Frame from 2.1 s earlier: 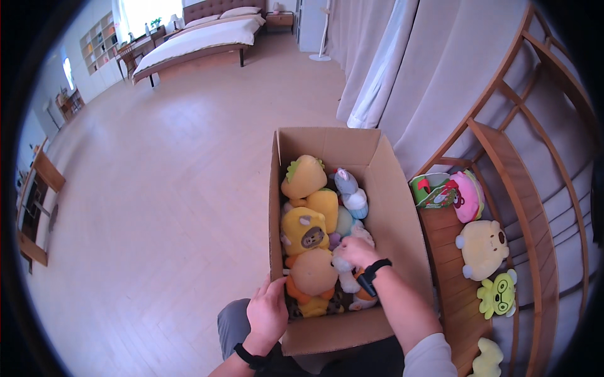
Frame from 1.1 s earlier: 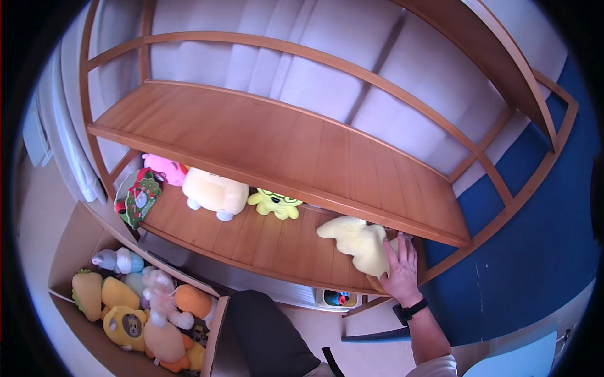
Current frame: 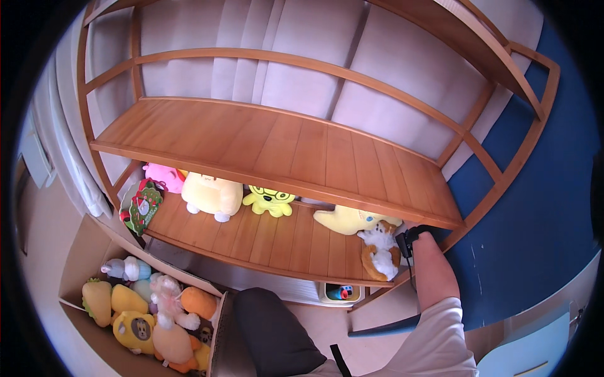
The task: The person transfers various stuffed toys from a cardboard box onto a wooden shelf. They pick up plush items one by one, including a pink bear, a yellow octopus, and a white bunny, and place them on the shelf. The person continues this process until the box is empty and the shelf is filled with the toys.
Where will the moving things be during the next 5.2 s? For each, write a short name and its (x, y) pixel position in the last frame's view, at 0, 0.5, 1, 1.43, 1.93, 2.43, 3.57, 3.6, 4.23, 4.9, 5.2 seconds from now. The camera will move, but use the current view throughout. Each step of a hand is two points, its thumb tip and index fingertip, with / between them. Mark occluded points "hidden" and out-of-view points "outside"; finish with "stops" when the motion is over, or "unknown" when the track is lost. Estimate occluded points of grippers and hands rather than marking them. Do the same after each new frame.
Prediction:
right hand: (394, 205)/(400, 201) (382, 207)/(388, 204) (392, 212)/(395, 211) (396, 209)/(399, 207) (262, 258)/(256, 235) (157, 313)/(159, 306) (179, 347)/(172, 337) (175, 345)/(167, 335) (162, 298)/(161, 290) (144, 278)/(148, 269) (142, 278)/(138, 261)

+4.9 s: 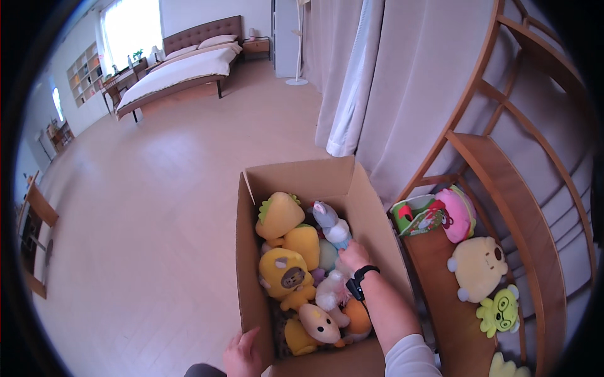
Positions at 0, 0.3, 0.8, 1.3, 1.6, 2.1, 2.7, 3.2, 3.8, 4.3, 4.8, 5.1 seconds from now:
grey cat cupcake plush: (332, 224) (330, 223) (330, 230) (336, 211) (416, 307) (500, 359) (491, 348) (497, 348) (503, 348) (502, 343) (510, 343) (511, 344)
left hand: (249, 349)/(255, 329) (250, 351)/(259, 331) (252, 352)/(259, 333) (249, 343)/(256, 326) (238, 340)/(244, 323) (239, 337)/(247, 321) (243, 335)/(249, 320) (238, 331)/(246, 317) (240, 334)/(246, 319) (236, 332)/(242, 318) (245, 336)/(253, 324) (245, 336)/(253, 323)
right hand: (342, 250)/(351, 246) (336, 244)/(347, 230) (342, 242)/(341, 240) (351, 238)/(355, 234) (435, 327)/(438, 322) (496, 374)/(500, 368) (501, 359)/(501, 358) (505, 358)/(507, 357) (500, 354)/(514, 350) (497, 348)/(516, 343) (504, 357)/(520, 356) (430, 357)/(441, 345)

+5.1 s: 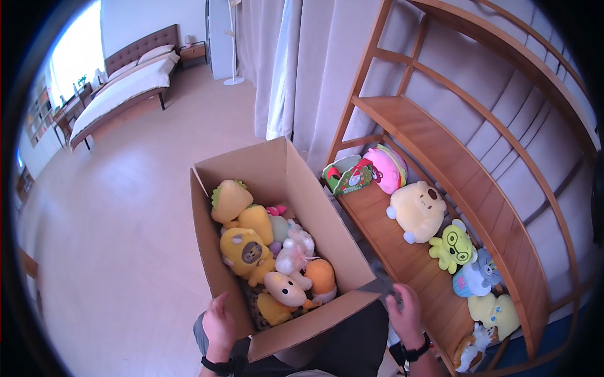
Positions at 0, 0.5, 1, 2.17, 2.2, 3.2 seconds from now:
cardboard box: (275, 247) (273, 245) (240, 239) (238, 263) (244, 265) (260, 270)
left hand: (221, 309)/(225, 295) (223, 339)/(205, 320) (212, 327)/(211, 317) (155, 325)/(158, 322) (156, 323)/(160, 321) (164, 323)/(165, 320)
right hand: (393, 298)/(400, 285) (361, 265)/(367, 270) (302, 295)/(312, 297) (267, 322)/(270, 320) (268, 327)/(272, 325) (264, 252)/(274, 240)

